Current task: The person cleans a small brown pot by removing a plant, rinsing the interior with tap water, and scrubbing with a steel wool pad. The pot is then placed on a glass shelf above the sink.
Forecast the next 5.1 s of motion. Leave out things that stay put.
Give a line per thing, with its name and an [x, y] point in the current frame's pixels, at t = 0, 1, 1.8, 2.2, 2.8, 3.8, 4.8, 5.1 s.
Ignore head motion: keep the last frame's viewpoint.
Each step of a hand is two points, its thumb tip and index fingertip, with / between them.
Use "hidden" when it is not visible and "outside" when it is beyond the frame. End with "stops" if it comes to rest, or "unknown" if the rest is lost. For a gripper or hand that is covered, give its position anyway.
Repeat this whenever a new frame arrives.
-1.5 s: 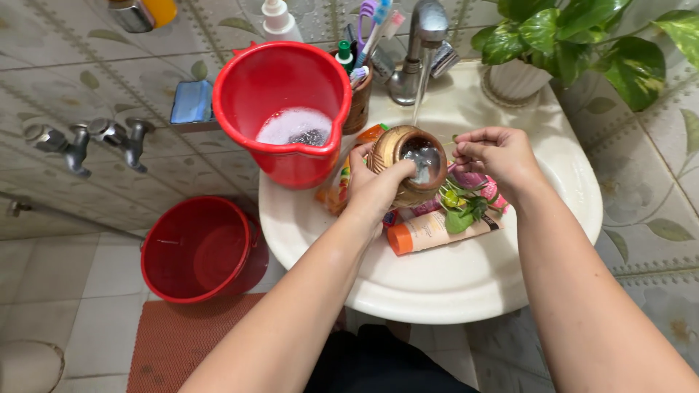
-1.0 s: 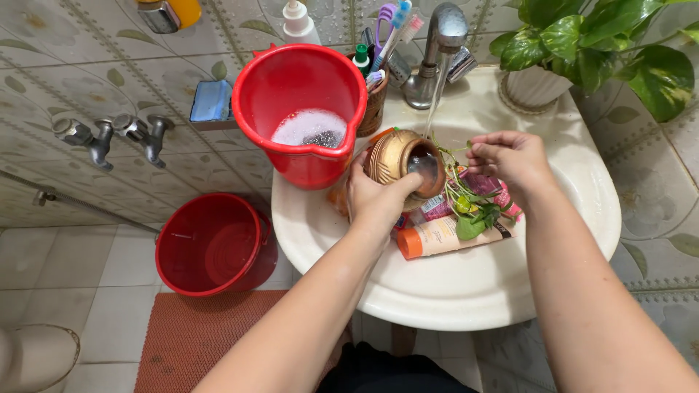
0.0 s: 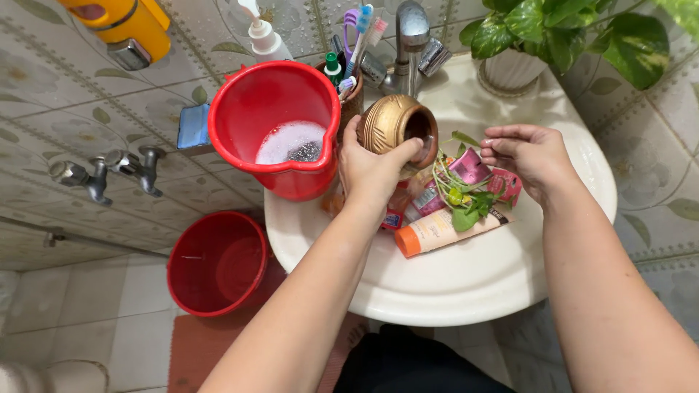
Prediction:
small brown pot: [399, 132] [396, 116] [387, 102] [406, 127] [393, 178] [404, 183] [412, 141] [423, 150]
leafy plant cutting: [464, 199] [460, 200] [484, 226] [480, 216] stops
steel wool pad: [306, 152] [306, 152] [306, 152] [306, 152] [306, 152] [301, 161] [461, 104] [447, 95]
left hand: [418, 146]/[358, 117] [395, 104]/[385, 105] [366, 89]/[376, 96] [392, 115]/[389, 122] [382, 171]/[382, 170] [388, 134]/[389, 149] [394, 115]/[390, 119] [405, 125]/[404, 125]
right hand: [495, 143]/[490, 135] [456, 159]/[443, 144] [441, 216]/[440, 164] [445, 132]/[438, 126] [425, 158]/[418, 158] [324, 172]/[300, 171] [447, 110]/[450, 92] [440, 85]/[433, 85]

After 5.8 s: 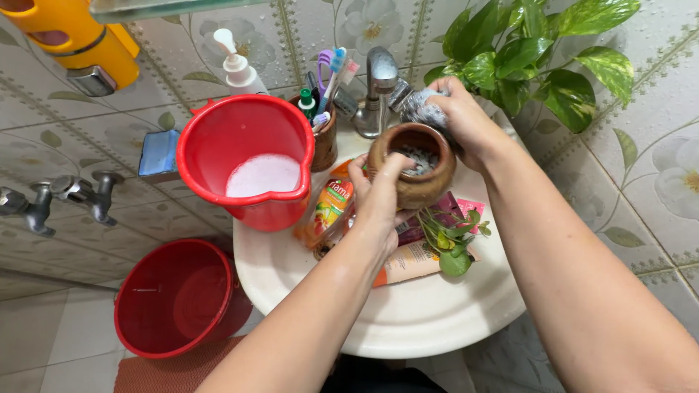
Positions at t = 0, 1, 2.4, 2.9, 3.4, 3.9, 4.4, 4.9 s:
small brown pot: [412, 165] [379, 164] [408, 165] [397, 172] [392, 169] [401, 171] [401, 173] [378, 158]
steel wool pad: [424, 109] [428, 139] [438, 120] [415, 118] [435, 145] [425, 124] [426, 126] [426, 143]
left hand: [405, 158]/[375, 153] [363, 148]/[352, 152] [390, 135]/[392, 133] [380, 151]/[381, 148] [375, 141]/[359, 154] [389, 141]/[390, 147] [388, 144]/[389, 154] [370, 143]/[362, 144]
right hand: [425, 101]/[426, 92] [413, 134]/[416, 115] [407, 130]/[422, 112] [394, 123]/[396, 114] [413, 154]/[431, 131] [404, 142]/[413, 115] [414, 144]/[417, 118] [397, 142]/[421, 125]

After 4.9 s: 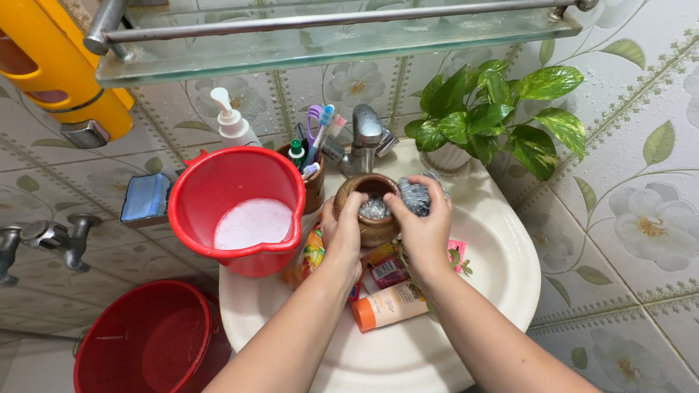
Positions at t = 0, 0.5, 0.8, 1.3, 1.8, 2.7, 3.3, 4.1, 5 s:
small brown pot: [370, 209] [386, 210] [395, 212] [390, 219] [387, 225] [395, 216] [374, 201] [352, 206] [389, 200]
steel wool pad: [415, 196] [435, 197] [448, 197] [425, 192] [408, 194] [442, 184] [400, 247] stops
left hand: [363, 196]/[355, 194] [368, 192]/[368, 195] [382, 194]/[372, 194] [385, 196]/[375, 198] [383, 193]/[367, 201] [363, 184]/[372, 193] [350, 181]/[361, 188] [325, 192]/[343, 198] [365, 160]/[374, 157]
right hand: [388, 195]/[409, 179] [414, 187]/[393, 190] [437, 186]/[441, 179] [404, 204]/[411, 180] [403, 210]/[404, 176] [429, 200]/[433, 167] [410, 183]/[400, 172] [359, 169]/[355, 177] [399, 203]/[390, 182]

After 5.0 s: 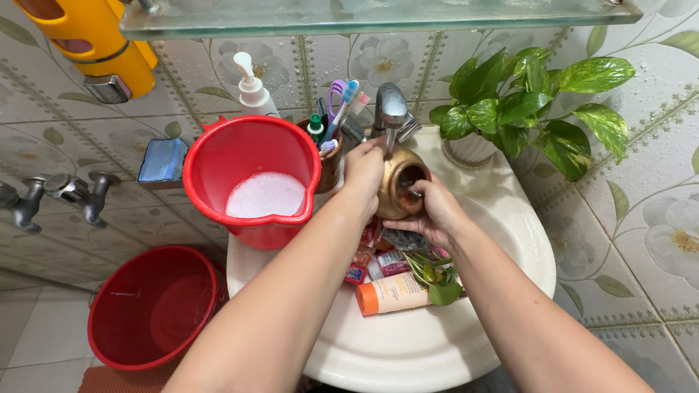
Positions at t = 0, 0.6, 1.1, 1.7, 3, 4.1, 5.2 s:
small brown pot: [402, 184] [382, 173] [385, 179] [387, 174] [387, 175] [376, 184] [383, 185]
left hand: [382, 139]/[391, 138] [366, 148]/[356, 154] [369, 157]/[357, 162] [371, 151]/[360, 156] [362, 148]/[363, 158] [342, 163]/[359, 169] [346, 164]/[358, 167]
right hand: [413, 187]/[406, 166] [400, 156]/[404, 163] [398, 160]/[402, 175] [400, 155]/[403, 173] [419, 142]/[398, 138] [367, 188]/[387, 134] [413, 166]/[399, 163]

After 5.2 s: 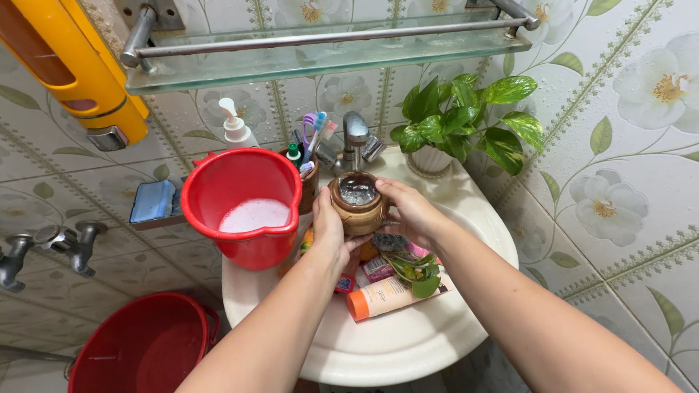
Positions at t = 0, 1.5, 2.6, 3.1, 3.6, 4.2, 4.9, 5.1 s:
left hand: [322, 188]/[334, 190] [354, 189]/[330, 184] [329, 186]/[356, 188] stops
right hand: [379, 181]/[368, 181] [400, 212]/[383, 198] [402, 174]/[384, 171] stops

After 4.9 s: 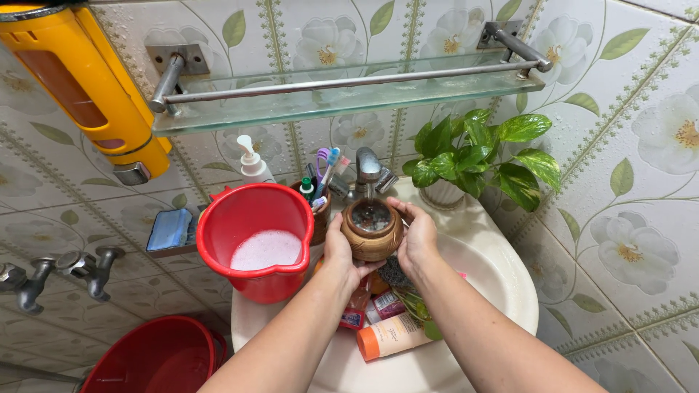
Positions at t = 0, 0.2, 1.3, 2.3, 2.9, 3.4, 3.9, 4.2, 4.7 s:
small brown pot: [372, 228] [374, 229] [470, 129] [488, 40] [477, 47] [478, 46] [483, 47] [488, 44] [489, 42]
left hand: [337, 213]/[364, 220] [338, 215]/[364, 221] [504, 126]/[466, 109] [508, 25]/[466, 51] [488, 34]/[451, 59] [497, 31]/[457, 50] [502, 40]/[452, 45] [491, 61]/[449, 32] [486, 65]/[449, 34]
right hand: [410, 204]/[393, 202] [413, 204]/[395, 201] [523, 81]/[497, 81] [523, 3]/[514, 2] [507, 17]/[501, 11] [513, 17]/[506, 12] [515, 18]/[527, 11] [511, 60]/[536, 17] [487, 53]/[512, 26]

